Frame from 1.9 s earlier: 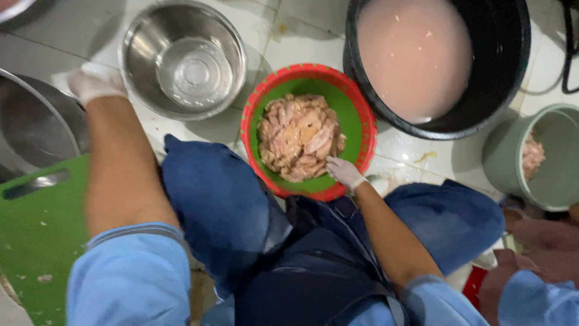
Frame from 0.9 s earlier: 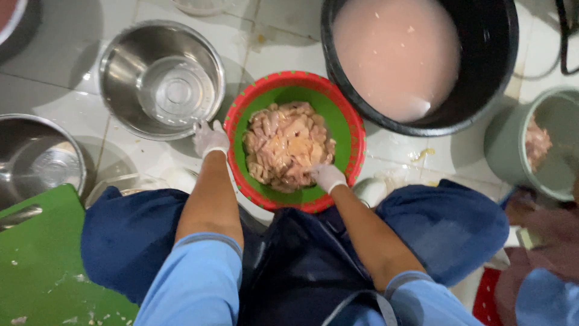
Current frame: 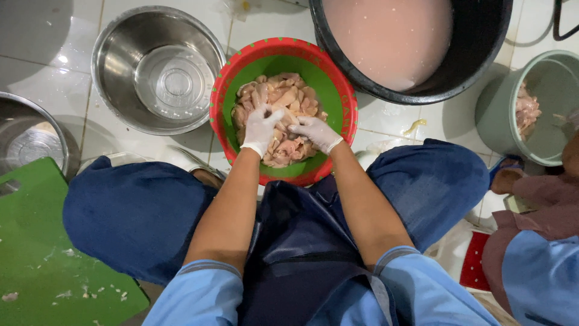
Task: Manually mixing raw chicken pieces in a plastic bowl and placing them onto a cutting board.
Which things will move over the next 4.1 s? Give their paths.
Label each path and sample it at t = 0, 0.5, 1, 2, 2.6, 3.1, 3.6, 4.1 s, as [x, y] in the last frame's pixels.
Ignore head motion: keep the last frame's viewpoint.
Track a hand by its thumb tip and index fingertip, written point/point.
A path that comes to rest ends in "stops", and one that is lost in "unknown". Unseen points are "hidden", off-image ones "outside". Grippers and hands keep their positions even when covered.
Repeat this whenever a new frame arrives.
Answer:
small squarish chicken piece: hidden hidden hidden [254, 98] [171, 77] [150, 64] stops
small triangular chicken piece: hidden hidden hidden [257, 106] [187, 88] stops
left hand: [282, 113]/[278, 114] [268, 111]/[261, 112] [257, 130]/[267, 127] [250, 93]/[247, 91] [224, 89]/[213, 76] [261, 135]/[261, 132] [271, 139]/[268, 138] [273, 134]/[271, 125]
right hand: [288, 126]/[290, 128] [310, 128]/[311, 124] [302, 137]/[307, 135] [293, 123]/[287, 124] [293, 152]/[289, 127] [287, 160]/[287, 154] [290, 145]/[285, 131] [282, 139]/[274, 123]

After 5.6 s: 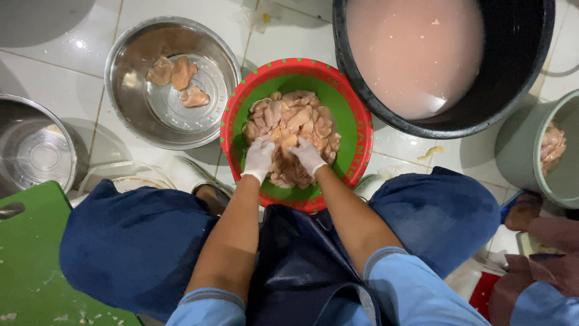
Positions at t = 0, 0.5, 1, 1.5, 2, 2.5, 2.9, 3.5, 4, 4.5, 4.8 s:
orange-pink chicken slice: [284, 140] [259, 123] [188, 105] stops
pink chicken strip: hidden hidden hidden [285, 119] [209, 97] [188, 85] stops
left hand: [273, 143]/[271, 136] [256, 119]/[251, 117] [241, 112]/[236, 105] [291, 130]/[287, 128] [227, 106]/[218, 103] [265, 132]/[265, 126] [291, 140]/[289, 138] [291, 141]/[283, 135] [285, 139]/[281, 134] [268, 129]/[262, 124] [264, 133]/[256, 125]
right hand: [291, 147]/[294, 137] [281, 137]/[279, 131] [305, 134]/[304, 132] [289, 134]/[289, 128] [300, 146]/[299, 133] [291, 164]/[288, 154] [297, 137]/[298, 126] [299, 132]/[301, 126] [300, 132]/[296, 124] [292, 184]/[285, 175] [298, 159]/[298, 149]

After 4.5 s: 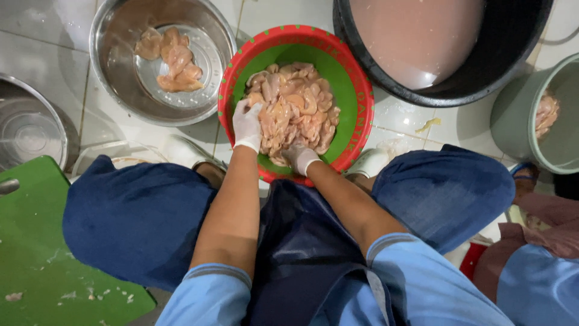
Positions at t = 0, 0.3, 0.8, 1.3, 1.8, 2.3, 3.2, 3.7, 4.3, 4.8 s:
pile of raw chicken pieces: [292, 112] [291, 113] [289, 116] [289, 116] [288, 117] [289, 118] [287, 117] [290, 115] [291, 124] [286, 119]
small pink chicken piece: hidden hidden hidden [281, 106] [245, 81] [150, 70] stops
large chicken fillet: hidden hidden hidden hidden hidden hidden [289, 108] [284, 108] [263, 85] [5, 227]
left hand: [264, 106]/[257, 102] [260, 111]/[251, 102] [295, 114]/[291, 109] [282, 106]/[278, 106] [237, 81]/[232, 80] [261, 111]/[268, 95] [276, 118]/[275, 96] [278, 109]/[275, 102] [255, 90]/[249, 60] outside
right hand: [290, 164]/[282, 155] [295, 137]/[295, 127] [296, 123]/[291, 106] [312, 105]/[307, 100] [300, 118]/[305, 120] [300, 118]/[298, 108] [305, 109]/[305, 107] [284, 126]/[275, 118] [293, 120]/[287, 115] [297, 131]/[289, 128]

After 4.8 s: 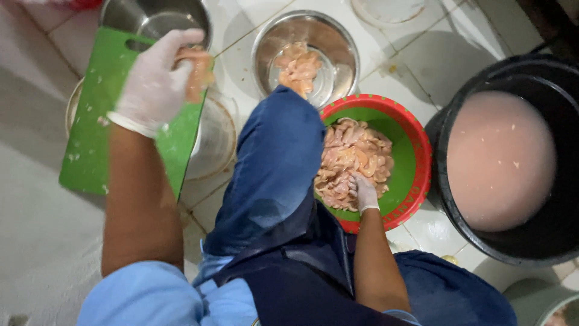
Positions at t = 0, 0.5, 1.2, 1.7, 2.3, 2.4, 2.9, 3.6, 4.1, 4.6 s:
pile of raw chicken pieces: [354, 163] [351, 164] [358, 164] [365, 164] stops
large chicken fillet: [194, 72] [157, 112] stops
small orange chicken strip: hidden hidden hidden [363, 170] [360, 171] [361, 167] [365, 160] [325, 89] [318, 72] [318, 72]
curled chicken piece: hidden hidden hidden hidden hidden hidden hidden hidden [368, 165] [355, 138]
left hand: [183, 69]/[201, 41] [156, 69]/[147, 46] [366, 159]/[368, 154] [362, 172]/[363, 164] [365, 166]/[359, 158] [365, 166]/[362, 156] [370, 163]/[371, 153] [342, 105]/[334, 93] [373, 163]/[369, 162] [360, 132]/[355, 129]
right hand: [355, 178]/[350, 172] [351, 187]/[360, 174] [351, 186]/[354, 182] [374, 175]/[374, 166] [367, 181]/[375, 168] [364, 182]/[370, 170] [364, 176]/[366, 172] [377, 169]/[374, 164] [386, 166]/[383, 159] [372, 174]/[372, 166]

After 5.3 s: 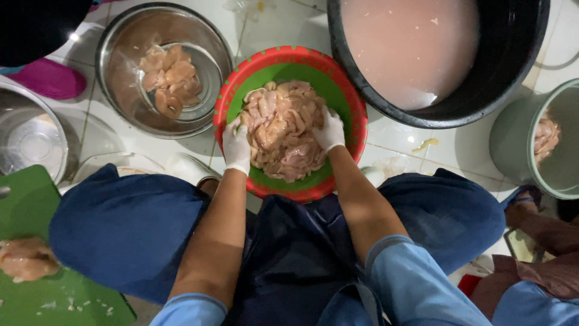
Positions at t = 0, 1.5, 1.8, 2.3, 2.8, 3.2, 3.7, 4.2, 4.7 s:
yellowish chicken piece: hidden [286, 131] [288, 128] [287, 128] [282, 128] [283, 129] [282, 128] [284, 129] [181, 94]
left hand: [245, 124]/[241, 119] [286, 147]/[282, 133] [285, 147]/[281, 139] [277, 137]/[274, 134] [274, 132]/[269, 128] [280, 130]/[277, 128] [285, 143]/[280, 138] [287, 145]/[280, 139] [227, 116]/[219, 115]
right hand: [313, 128]/[323, 107] [295, 148]/[290, 130] [299, 141]/[298, 130] [307, 141]/[307, 135] [305, 145]/[301, 124] [282, 140]/[286, 139] [286, 141]/[284, 140] [293, 145]/[288, 148] [291, 152]/[286, 123]

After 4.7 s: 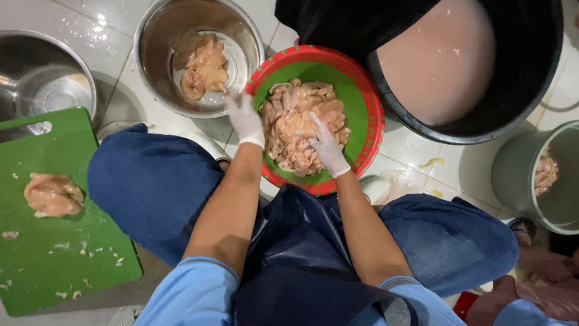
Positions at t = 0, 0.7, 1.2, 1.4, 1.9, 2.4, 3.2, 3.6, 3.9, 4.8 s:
long chicken fillet: hidden [293, 108] [110, 75] outside [43, 185] [37, 192] stops
left hand: [253, 99]/[245, 98] [296, 117]/[288, 109] [126, 79]/[104, 57] [17, 130]/outside [20, 188]/[18, 183] [306, 118]/[307, 101] [309, 140]/[308, 130] [292, 122]/[293, 124] [291, 124]/[285, 118] [307, 126]/[301, 118]
right hand: [309, 140]/[309, 112] [299, 135]/[303, 99] [293, 135]/[291, 122] [283, 138]/[279, 116] [297, 154]/[289, 147] [316, 124]/[315, 117] [323, 124]/[326, 119] [321, 125]/[324, 122] [319, 126]/[319, 124] [308, 133]/[308, 127]

